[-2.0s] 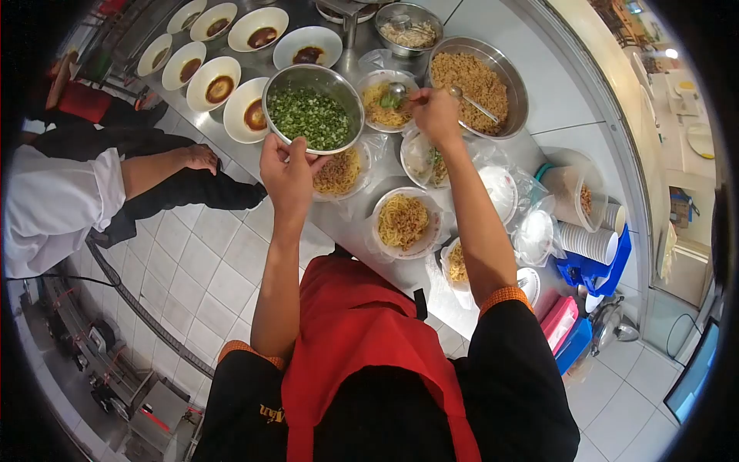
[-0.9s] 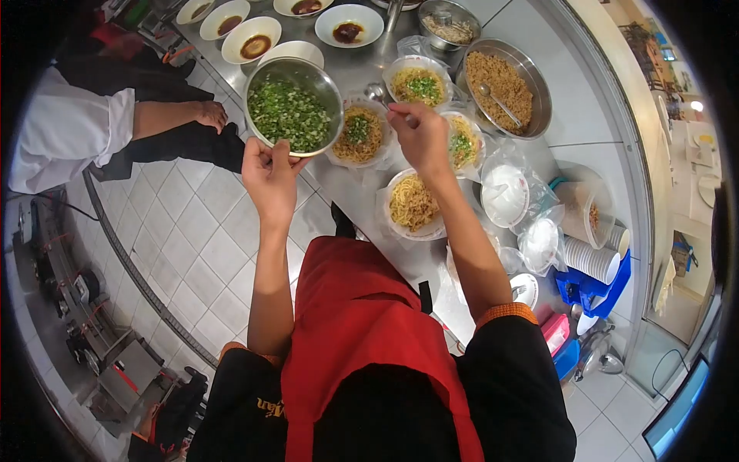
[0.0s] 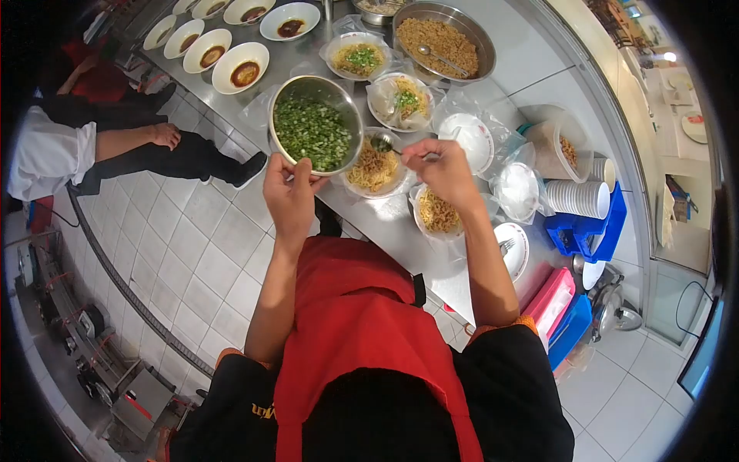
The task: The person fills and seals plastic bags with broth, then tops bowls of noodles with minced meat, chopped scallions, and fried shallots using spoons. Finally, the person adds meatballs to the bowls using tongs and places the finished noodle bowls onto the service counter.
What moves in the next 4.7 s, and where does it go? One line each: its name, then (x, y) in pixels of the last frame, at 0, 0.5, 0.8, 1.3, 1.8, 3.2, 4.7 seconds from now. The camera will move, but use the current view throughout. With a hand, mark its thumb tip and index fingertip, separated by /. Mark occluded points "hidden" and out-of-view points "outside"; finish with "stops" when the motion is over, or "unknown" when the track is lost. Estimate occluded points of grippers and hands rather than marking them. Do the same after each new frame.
steel bowl of chopped scallions: (315, 125) (346, 129) (320, 129) (368, 138) (418, 161) (513, 104) (503, 104)
metal scallion spoon: (389, 147) (344, 143) (371, 140) (382, 131) (435, 173) (494, 115) (494, 115)
left hand: (308, 159)/(303, 172) (335, 166)/(326, 180) (315, 165)/(309, 178) (358, 179)/(349, 190) (410, 193)/(399, 202) (510, 104)/(503, 102) (535, 117)/(531, 95)
right hand: (406, 161)/(404, 157) (370, 157)/(363, 153) (393, 157)/(392, 153) (410, 157)/(406, 151) (467, 198)/(462, 195) (574, 159)/(575, 155) (580, 149)/(576, 149)

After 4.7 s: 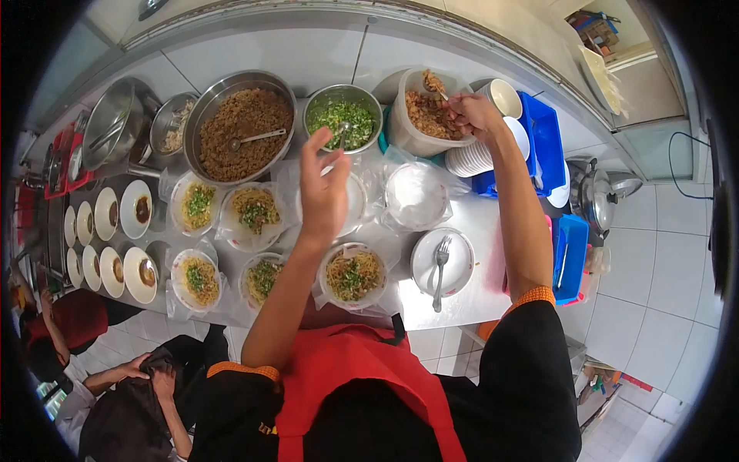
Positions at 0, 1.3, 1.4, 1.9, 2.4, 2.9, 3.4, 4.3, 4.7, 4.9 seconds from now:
metal shallot spoon: (441, 94) (428, 105) (429, 105) (434, 103) (347, 124) hidden hidden (424, 86) (232, 147) (194, 191)
left hand: (346, 159)/(328, 130) (409, 140)/(406, 134) (398, 124)/(403, 119) (376, 161)/(367, 147) (308, 363)/(313, 354) (305, 418)/(293, 385) (301, 416)/(286, 377) (282, 392)/(276, 379) (269, 382)/(264, 373) (261, 380)/(256, 373)
right hand: (450, 103)/(445, 105) (452, 105)/(455, 103) (427, 105)/(431, 101) (437, 100)/(438, 109) (379, 137)/(370, 134) (306, 182)/(301, 180) (410, 109)/(415, 108) (443, 101)/(438, 99) (257, 155)/(250, 154) (217, 194)/(211, 193)

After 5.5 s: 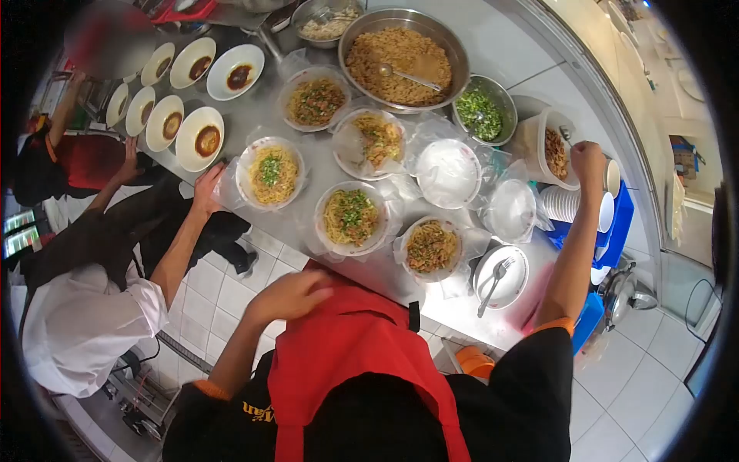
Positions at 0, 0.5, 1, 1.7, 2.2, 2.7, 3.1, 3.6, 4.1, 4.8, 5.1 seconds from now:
metal shallot spoon: hidden hidden (571, 134) (299, 139) (557, 102) (556, 128) (555, 142) (580, 142) (380, 214) (484, 167) (516, 153)
left hand: (329, 296)/(328, 287) (566, 163)/(547, 140) (505, 209)/(493, 174) (210, 217)/(210, 209) (221, 222)/(216, 216) (370, 255)/(372, 251) (311, 255)/(313, 249) (284, 248)/(282, 242) (298, 240)/(290, 226) (563, 171)/(545, 154) (541, 142)/(543, 143)
right hand: (576, 145)/(577, 146) (547, 142)/(546, 142) (578, 148)/(574, 147) (329, 148)/(319, 145) (554, 120)/(560, 119) (545, 136)/(549, 141) (555, 142)/(555, 149) (587, 159)/(582, 158) (411, 224)/(400, 221) (562, 134)/(566, 130) (548, 136)/(548, 135)

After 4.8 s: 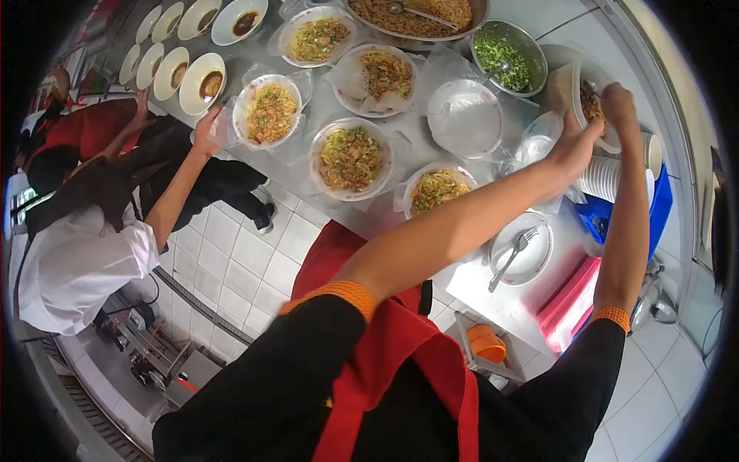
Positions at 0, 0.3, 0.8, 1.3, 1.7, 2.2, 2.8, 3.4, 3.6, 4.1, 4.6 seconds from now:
metal shallot spoon: (505, 111) (548, 104) (598, 99) (632, 136) (483, 202) (632, 134) (589, 105) (603, 78) (458, 2) outside hidden
left hand: (601, 123)/(580, 107) (574, 89)/(577, 97) (569, 112)/(542, 95) (340, 152)/(347, 133) (285, 166)/(288, 150) (281, 178)/(278, 165) (401, 237)/(395, 208) (328, 237)/(338, 225) (301, 247)/(303, 238) (261, 247)/(261, 238) (253, 236)/(257, 234)
right hand: (600, 96)/(604, 93) (584, 97)/(585, 96) (589, 98)/(589, 107) (626, 153)/(622, 147) (499, 221)/(496, 215) (628, 147)/(630, 146) (587, 105)/(589, 111) (613, 105)/(605, 97) (509, 44)/(494, 35) (368, 24)/(367, 9) (629, 112)/(637, 106)

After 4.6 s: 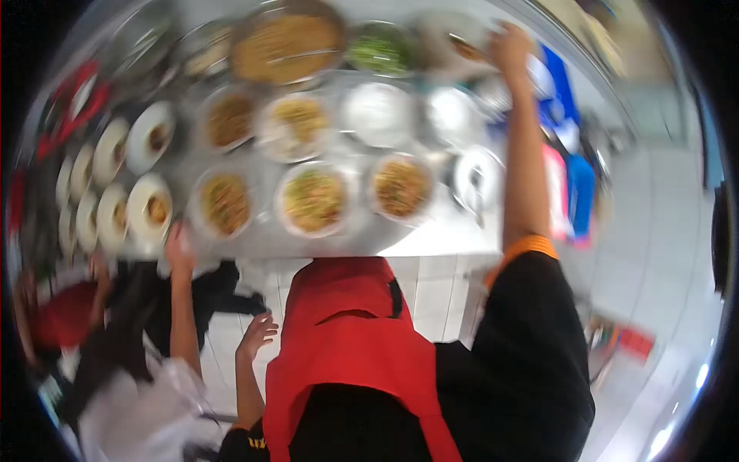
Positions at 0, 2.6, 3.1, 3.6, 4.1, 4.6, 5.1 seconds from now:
metal tongs: hidden (590, 189) (606, 208) (561, 199) (405, 183) (619, 216) (604, 212)
left hand: (269, 318)/(270, 316) (356, 324)/(352, 318) (410, 280)/(404, 279) (396, 290)/(392, 290) (367, 325)/(369, 325) (390, 277)/(385, 277) (405, 271)/(401, 269)
right hand: (492, 32)/(495, 23) (589, 202)/(589, 200) (609, 212)/(607, 213) (590, 199)/(588, 197) (429, 198)/(427, 192) (624, 224)/(623, 224) (608, 217)/(606, 216)

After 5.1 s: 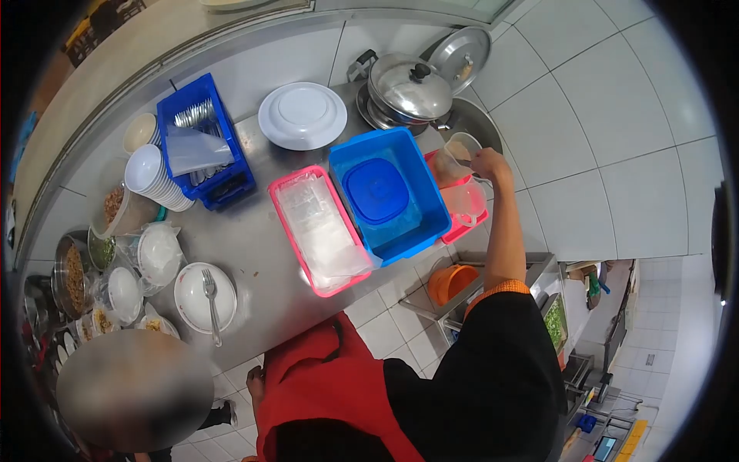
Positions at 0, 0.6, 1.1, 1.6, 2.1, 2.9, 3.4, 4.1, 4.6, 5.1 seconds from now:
metal tongs: (466, 162) (190, 233) (97, 326) (448, 170) (465, 155) (158, 214) (88, 348) (464, 152) (469, 157) (478, 152)
meatball: hidden (170, 223) (98, 316) (98, 316) (98, 316) (98, 316) hidden hidden hidden hidden
meatball: hidden hidden hidden hidden hidden (140, 205) (85, 351) hidden hidden hidden
left hand: (256, 369)/(258, 365) (243, 388)/(247, 384) (268, 430)/(268, 432) (215, 386)/(218, 382) (246, 369)/(244, 363) (234, 393)/(238, 389) (251, 426)/(254, 423) (212, 384)/(216, 380) (229, 374)/(233, 373) (233, 379)/(238, 375)
right hand: (476, 165)/(478, 163) (210, 254)/(212, 243) (108, 329)/(108, 324) (458, 202)/(463, 198) (471, 159)/(472, 156) (176, 235)/(181, 226) (93, 345)/(93, 341) (474, 173)/(481, 167) (469, 159)/(479, 162) (484, 165)/(490, 163)

